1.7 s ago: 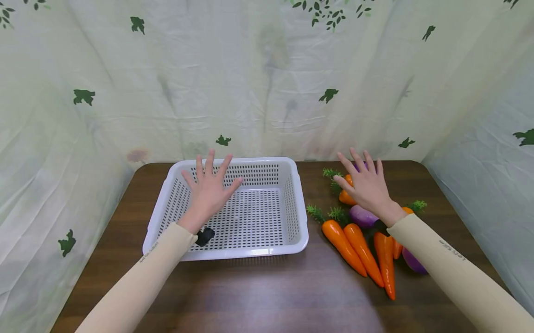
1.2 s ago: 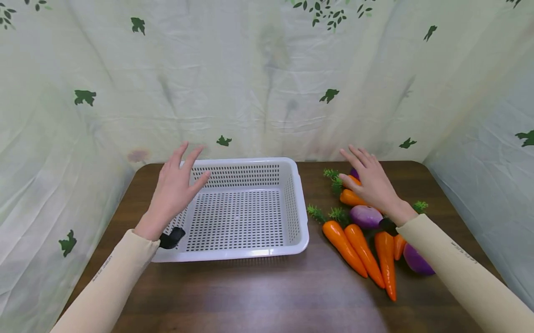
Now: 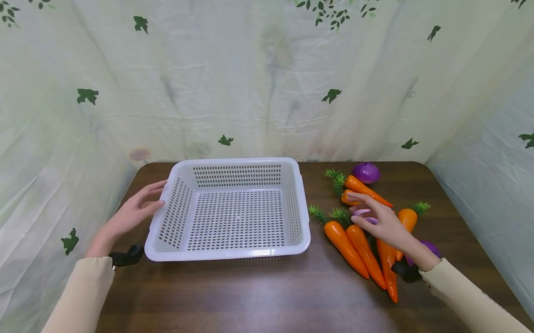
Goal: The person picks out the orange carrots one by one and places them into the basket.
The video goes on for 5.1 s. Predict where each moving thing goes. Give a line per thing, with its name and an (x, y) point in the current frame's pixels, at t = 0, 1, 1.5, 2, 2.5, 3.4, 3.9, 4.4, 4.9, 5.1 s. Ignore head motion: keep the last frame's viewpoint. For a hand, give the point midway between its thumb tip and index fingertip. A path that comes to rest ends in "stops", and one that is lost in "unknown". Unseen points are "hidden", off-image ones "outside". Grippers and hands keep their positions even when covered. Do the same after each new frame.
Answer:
orange carrot with green top: (345, 247) (339, 248) (334, 246) (332, 248) (332, 248) (339, 234) (336, 212) (307, 199) (275, 196) (264, 196)
right hand: (341, 206) (328, 237) (323, 237) (320, 239) (319, 239) (328, 222) (327, 197) (297, 185) (265, 181) (253, 181)

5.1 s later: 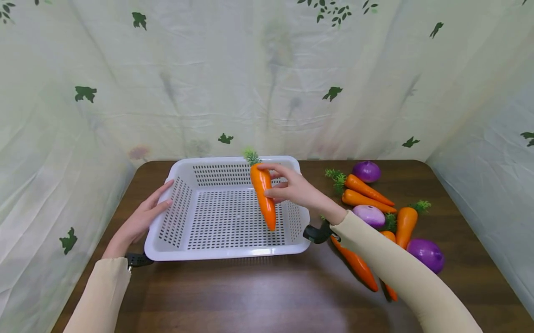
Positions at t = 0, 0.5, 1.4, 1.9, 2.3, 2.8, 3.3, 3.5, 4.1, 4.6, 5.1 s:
orange carrot with green top: (264, 195) (241, 198) (208, 211) (196, 217) (194, 220) (199, 221) stops
right hand: (253, 179) (229, 183) (196, 196) (186, 202) (185, 205) (192, 204) (204, 192) (209, 188) (241, 180) (277, 182) (306, 182)

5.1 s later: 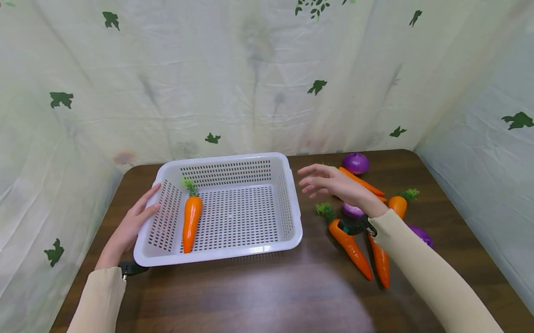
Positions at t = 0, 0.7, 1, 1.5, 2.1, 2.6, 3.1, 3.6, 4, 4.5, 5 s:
orange carrot with green top: (350, 248) (350, 248) (350, 248) (350, 248) (344, 247) (340, 245) (338, 242) (335, 238) (334, 226) (329, 210) (313, 200)
right hand: (295, 178) (328, 188) (336, 199) (340, 220) (332, 234) (327, 236) (327, 231) (325, 225) (326, 213) (322, 196) (307, 187)

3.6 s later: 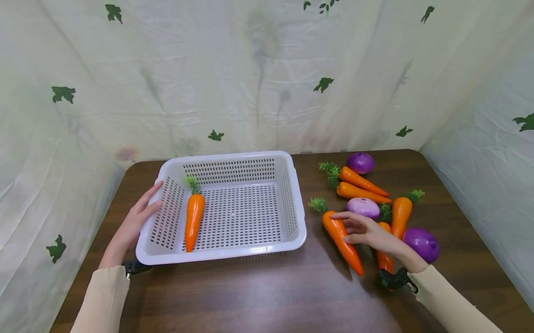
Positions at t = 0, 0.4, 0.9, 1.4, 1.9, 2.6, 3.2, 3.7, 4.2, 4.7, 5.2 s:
orange carrot with green top: (342, 240) (341, 229) (337, 212) (322, 202) (303, 196) (274, 195) (255, 197) (242, 201) (230, 206) (220, 211) (211, 217)
right hand: (329, 226) (330, 214) (327, 197) (312, 187) (291, 179) (262, 179) (242, 181) (229, 184) (218, 190) (208, 196) (201, 202)

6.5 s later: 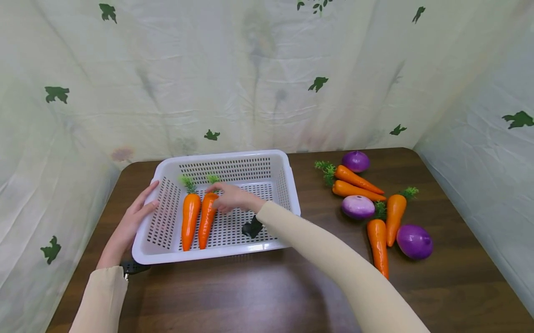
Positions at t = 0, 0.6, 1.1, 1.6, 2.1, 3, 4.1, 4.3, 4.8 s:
right hand: (202, 200) (220, 184) (247, 177) (281, 176) (309, 187) (355, 205) (367, 221) (365, 224) (360, 225)

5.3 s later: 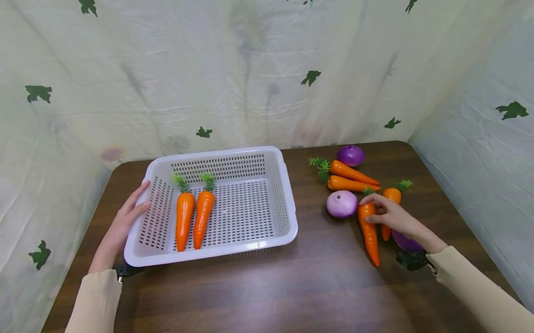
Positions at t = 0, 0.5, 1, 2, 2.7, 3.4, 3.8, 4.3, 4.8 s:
orange carrot with green top: (369, 232) (372, 226) (374, 214) (354, 195) (325, 192) (295, 191) (281, 193) (266, 196) (251, 197)
right hand: (355, 211) (357, 204) (361, 190) (340, 174) (312, 169) (283, 168) (267, 171) (252, 176) (237, 177)

